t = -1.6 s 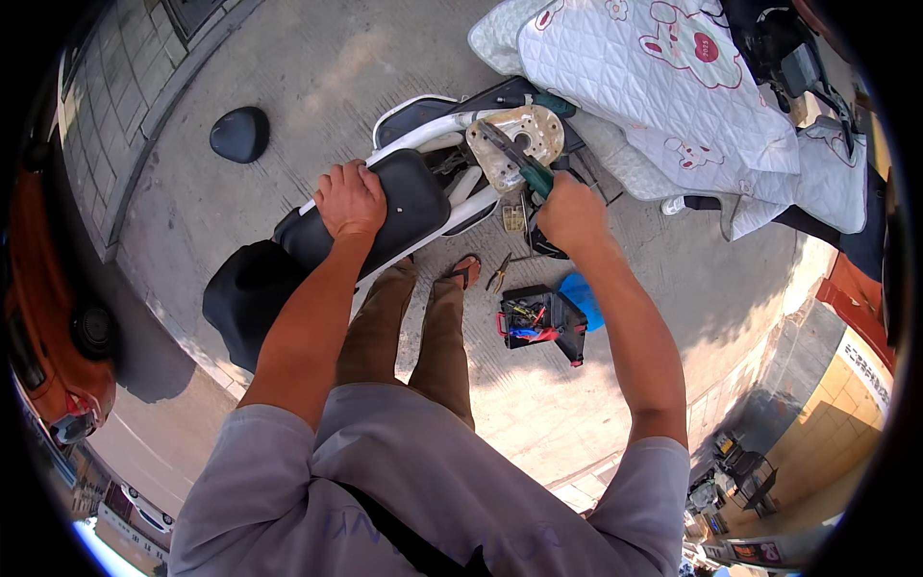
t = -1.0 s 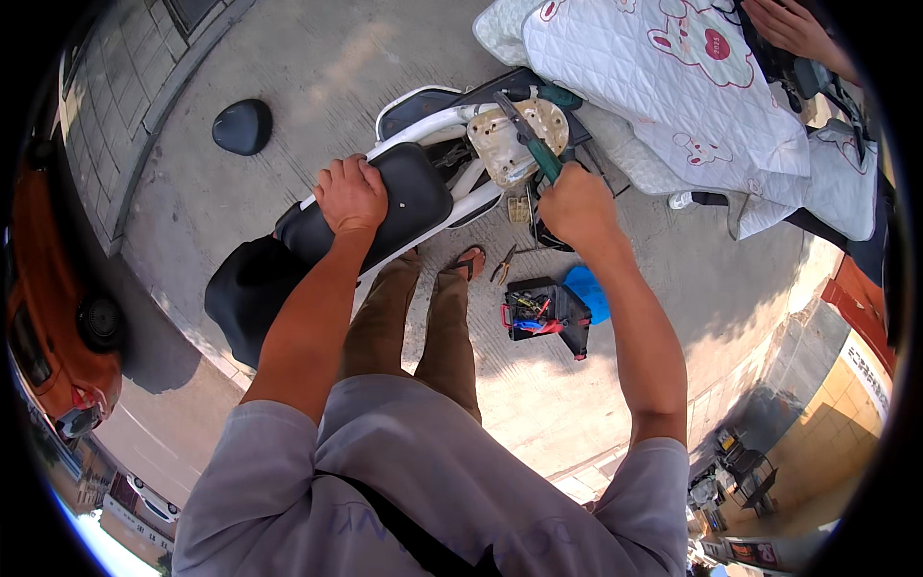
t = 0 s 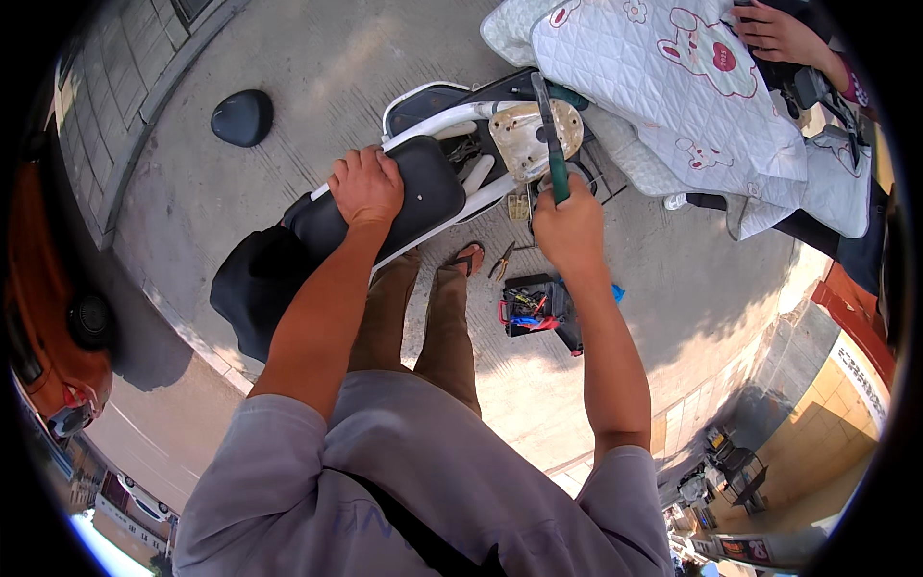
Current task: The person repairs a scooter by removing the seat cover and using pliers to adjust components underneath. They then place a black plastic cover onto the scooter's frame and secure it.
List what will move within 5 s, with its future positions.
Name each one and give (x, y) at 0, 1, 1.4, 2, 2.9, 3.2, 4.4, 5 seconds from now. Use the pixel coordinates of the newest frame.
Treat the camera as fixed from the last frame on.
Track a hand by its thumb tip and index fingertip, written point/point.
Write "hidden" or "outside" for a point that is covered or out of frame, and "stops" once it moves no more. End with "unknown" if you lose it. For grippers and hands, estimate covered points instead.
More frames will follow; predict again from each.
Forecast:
green-handled metal tool: (552, 141) (497, 338) (508, 344) (478, 275) (485, 256) (485, 256) hidden hidden
black oval perforated seat plate: (560, 231) (560, 231) (560, 231) (560, 231) (565, 227) (563, 225) (607, 335) (554, 161)
left hand: (383, 156)/(379, 151) (471, 122)/(440, 96) (429, 138)/(400, 114) (433, 184)/(426, 146) (413, 179)/(382, 135) (410, 181)/(378, 136) (516, 287)/(495, 259) (480, 179)/(467, 182)
right hand: (543, 204)/(553, 202) (492, 367)/(490, 370) (498, 367)/(498, 372) (467, 292)/(476, 294) (575, 236)/(584, 243) (572, 233)/(582, 243) (636, 329)/(640, 324) (619, 119)/(615, 122)

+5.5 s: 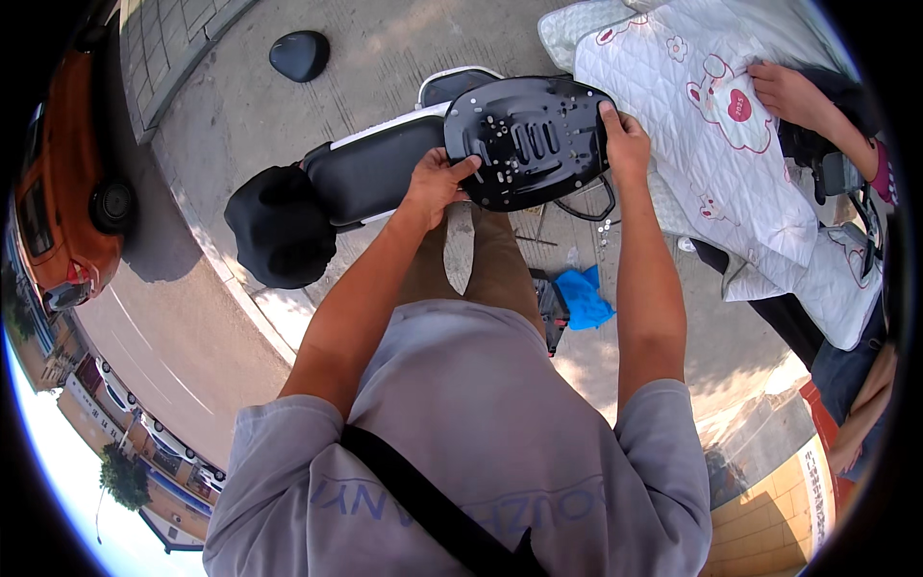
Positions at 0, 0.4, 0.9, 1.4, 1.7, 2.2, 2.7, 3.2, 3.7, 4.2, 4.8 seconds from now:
left hand: (479, 158)/(466, 154) (487, 143)/(478, 135) stops
right hand: (604, 103)/(605, 116) (608, 104)/(606, 114) (582, 157)/(580, 147) (582, 154)/(583, 145) (585, 148)/(587, 142) (581, 152)/(585, 144) (581, 153)/(585, 145) (588, 151)/(583, 147) (558, 197)/(573, 157) (555, 193)/(572, 154) (597, 127)/(598, 128)

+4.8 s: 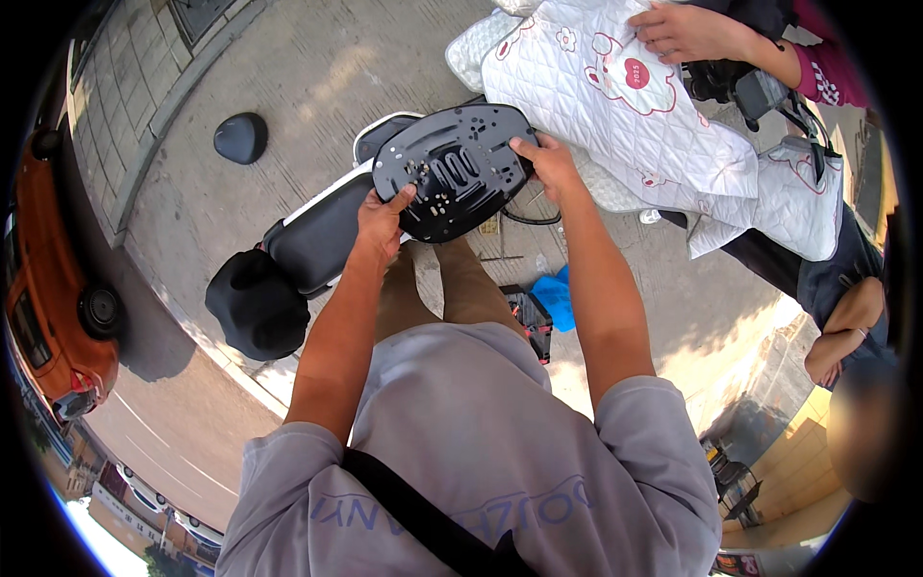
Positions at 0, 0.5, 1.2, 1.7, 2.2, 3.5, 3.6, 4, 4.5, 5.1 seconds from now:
right hand: (513, 141)/(517, 140) (517, 144)/(521, 144) (517, 146)/(522, 143) (502, 165)/(511, 156) (503, 166)/(511, 156) (496, 154)/(530, 126) (497, 154)/(531, 125) (497, 154)/(533, 123) (495, 155)/(529, 124) (493, 154)/(525, 123)

